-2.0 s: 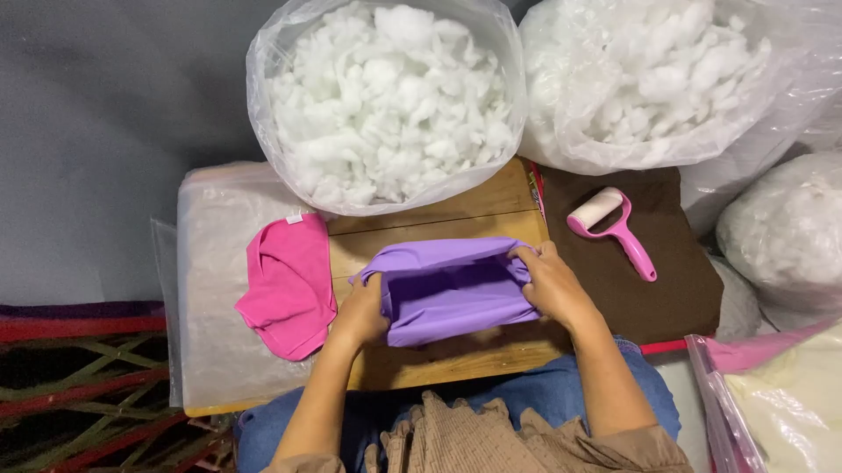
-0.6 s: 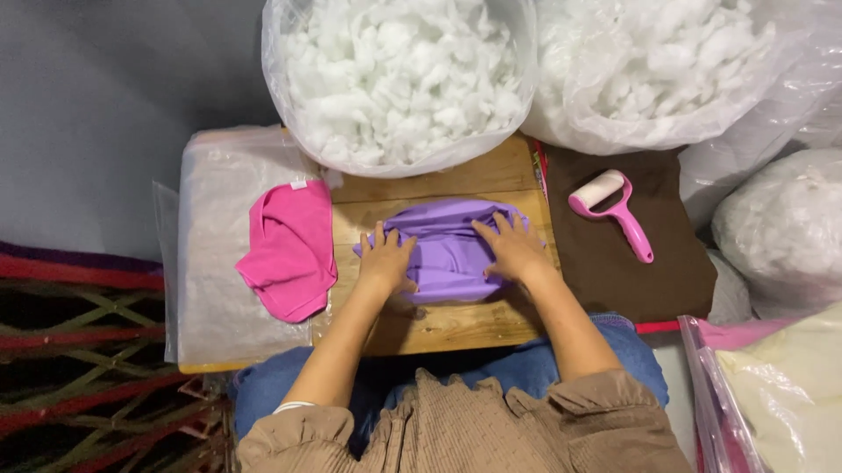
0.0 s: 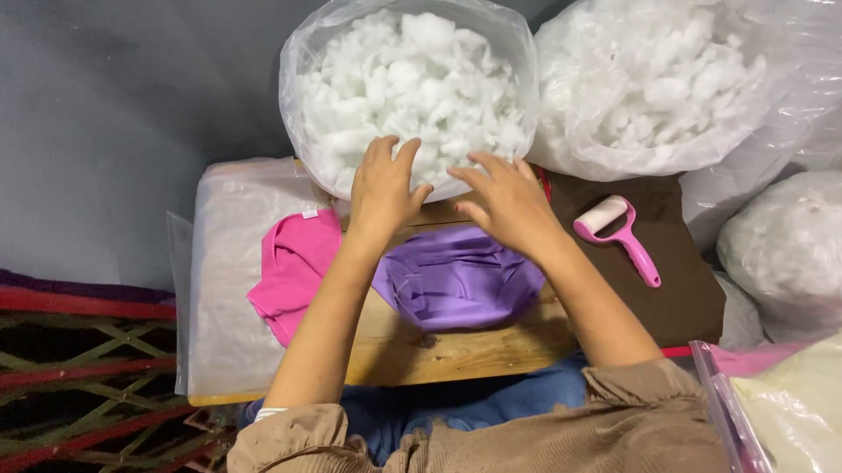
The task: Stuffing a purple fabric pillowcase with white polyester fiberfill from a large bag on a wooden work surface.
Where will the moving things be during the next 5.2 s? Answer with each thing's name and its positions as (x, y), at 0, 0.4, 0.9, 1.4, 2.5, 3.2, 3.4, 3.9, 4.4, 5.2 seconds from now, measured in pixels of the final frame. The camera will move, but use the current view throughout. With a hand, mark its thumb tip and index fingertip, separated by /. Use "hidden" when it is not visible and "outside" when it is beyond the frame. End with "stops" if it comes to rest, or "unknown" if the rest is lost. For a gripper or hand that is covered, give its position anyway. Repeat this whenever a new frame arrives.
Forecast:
clump of white fiberfill: hidden hidden hidden (436, 159) (456, 273) (440, 269) (446, 276) (464, 269) (453, 274) (461, 275)
left hand: (427, 187)/(415, 142) (405, 159)/(414, 142) (413, 162)/(413, 118) (410, 173)/(409, 167) (428, 291)/(434, 264) (414, 266)/(419, 255) (407, 266)/(408, 267) (430, 259)/(424, 257) (427, 266)/(425, 264) (444, 274)/(448, 256)
right hand: (462, 207)/(453, 173) (451, 176)/(449, 150) (468, 149)/(454, 115) (455, 168)/(442, 135) (494, 289)/(489, 266) (455, 285)/(444, 264) (467, 279)/(458, 261) (493, 271)/(492, 266) (476, 272)/(475, 270) (468, 255)/(467, 255)

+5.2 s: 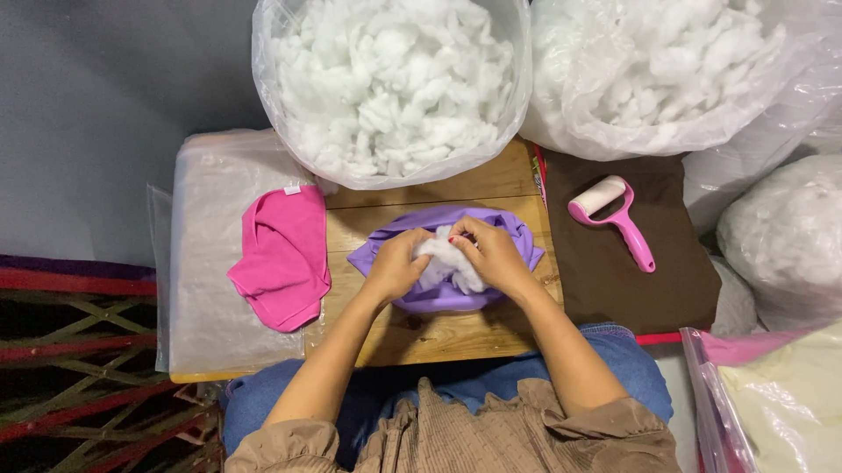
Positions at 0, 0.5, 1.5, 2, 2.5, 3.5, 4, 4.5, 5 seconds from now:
clump of white fiberfill: hidden hidden hidden hidden hidden hidden (433, 86) (446, 160) (448, 262)
left hand: (429, 257)/(434, 239) (400, 249)/(405, 240) (454, 283)/(450, 249) (418, 250)/(418, 247) (427, 284)/(429, 261) (445, 260)/(449, 230) (405, 101)/(412, 95) (415, 162)/(415, 165) (434, 290)/(426, 259)
right hand: (453, 239)/(452, 239) (497, 225)/(494, 226) (469, 254)/(464, 250) (490, 242)/(490, 233) (458, 265)/(447, 255) (464, 264)/(454, 236) (448, 109)/(445, 87) (479, 177)/(475, 171) (473, 277)/(464, 253)

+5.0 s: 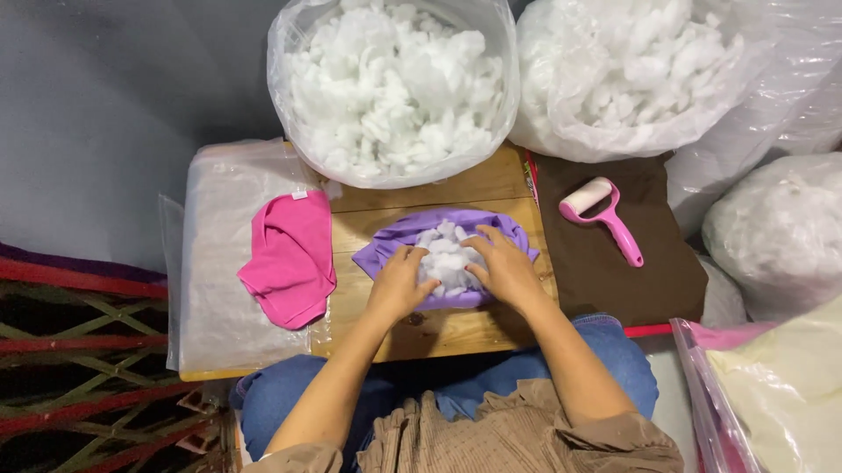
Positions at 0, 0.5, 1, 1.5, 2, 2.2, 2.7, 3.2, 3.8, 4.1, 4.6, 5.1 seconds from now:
left hand: (434, 283)/(427, 254) (402, 252)/(405, 248) (425, 267)/(435, 267) (391, 253)/(403, 249) (429, 262)/(436, 264) (414, 257)/(424, 257) (424, 253)/(412, 232) (426, 254)/(431, 244) (414, 248)/(421, 238) (426, 257)/(429, 239) (427, 270)/(426, 261) (446, 289)/(446, 236)
right hand: (471, 269)/(462, 247) (471, 243)/(464, 238) (449, 263)/(432, 234) (488, 238)/(485, 233) (455, 259)/(436, 237) (462, 248)/(460, 247) (467, 253)/(461, 229) (461, 250)/(465, 250) (485, 236)/(483, 230) (493, 254)/(490, 231) (481, 250)/(487, 245) (458, 256)/(454, 230)

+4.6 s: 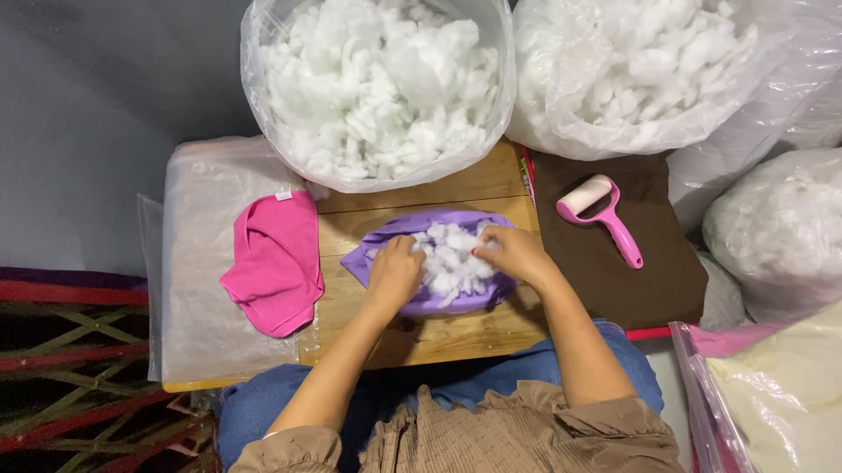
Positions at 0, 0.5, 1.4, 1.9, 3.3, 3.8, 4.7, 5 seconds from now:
clump of white fiberfill: (450, 259) (446, 256) (453, 256) (449, 253) (431, 274) hidden hidden hidden
clump of white fiberfill: hidden hidden hidden hidden (433, 173) (430, 256) (448, 256) (432, 251)
left hand: (420, 272)/(419, 263) (439, 293)/(439, 238) (430, 260)/(425, 256) (450, 275)/(443, 240) (413, 200)/(416, 191) (415, 291)/(414, 251) (408, 274)/(415, 249) (435, 301)/(424, 273)
right hand: (475, 253)/(482, 248) (451, 259)/(447, 232) (478, 260)/(479, 249) (466, 279)/(458, 250) (456, 199)/(451, 192) (450, 272)/(450, 248) (491, 254)/(485, 236) (449, 290)/(437, 273)

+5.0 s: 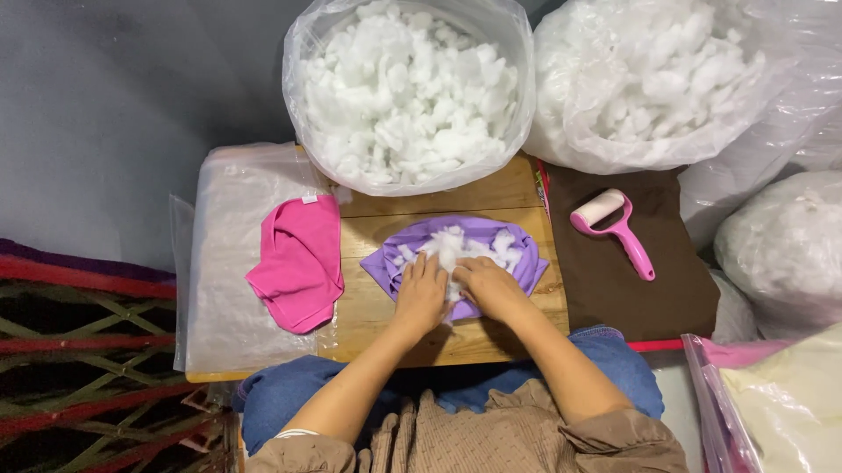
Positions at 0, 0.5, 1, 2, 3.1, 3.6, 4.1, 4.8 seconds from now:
left hand: (451, 305)/(442, 277) (433, 279)/(429, 277) (449, 260)/(449, 251) (416, 242)/(422, 244) (439, 312)/(466, 287) (438, 263)/(438, 253) (458, 290)/(449, 257) (428, 172)/(426, 133)
right hand: (466, 294)/(454, 278) (490, 265)/(478, 272) (476, 257)/(467, 241) (505, 244)/(500, 239) (503, 291)/(478, 265) (483, 256)/(479, 244) (469, 274)/(465, 245) (446, 167)/(443, 140)

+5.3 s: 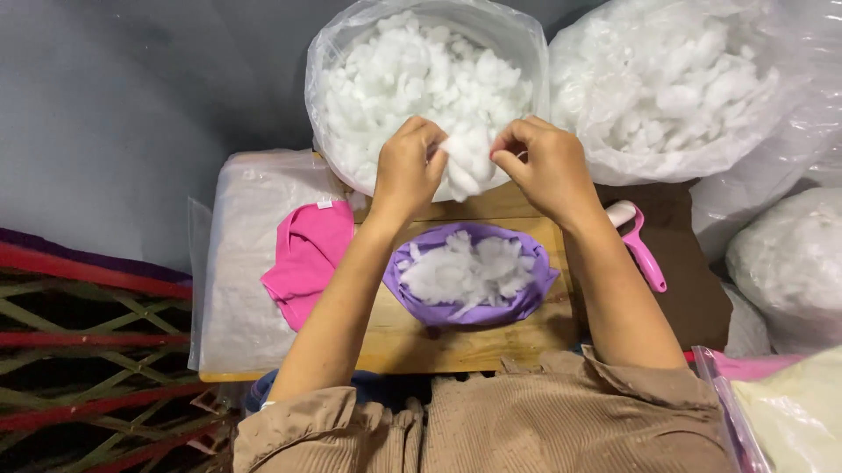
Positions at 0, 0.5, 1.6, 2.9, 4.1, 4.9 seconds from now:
clump of white fiberfill: (467, 160) (458, 264) (464, 264) (473, 262) (474, 269) (468, 264)
left hand: (438, 149)/(443, 145) (424, 278)/(432, 273) (432, 260)/(441, 257) (463, 283)/(461, 268) (451, 275)/(451, 270) (441, 283)/(455, 252)
right hand: (498, 154)/(499, 152) (479, 285)/(479, 274) (487, 281)/(472, 249) (497, 287)/(489, 256) (496, 262)/(490, 251) (457, 287)/(452, 259)

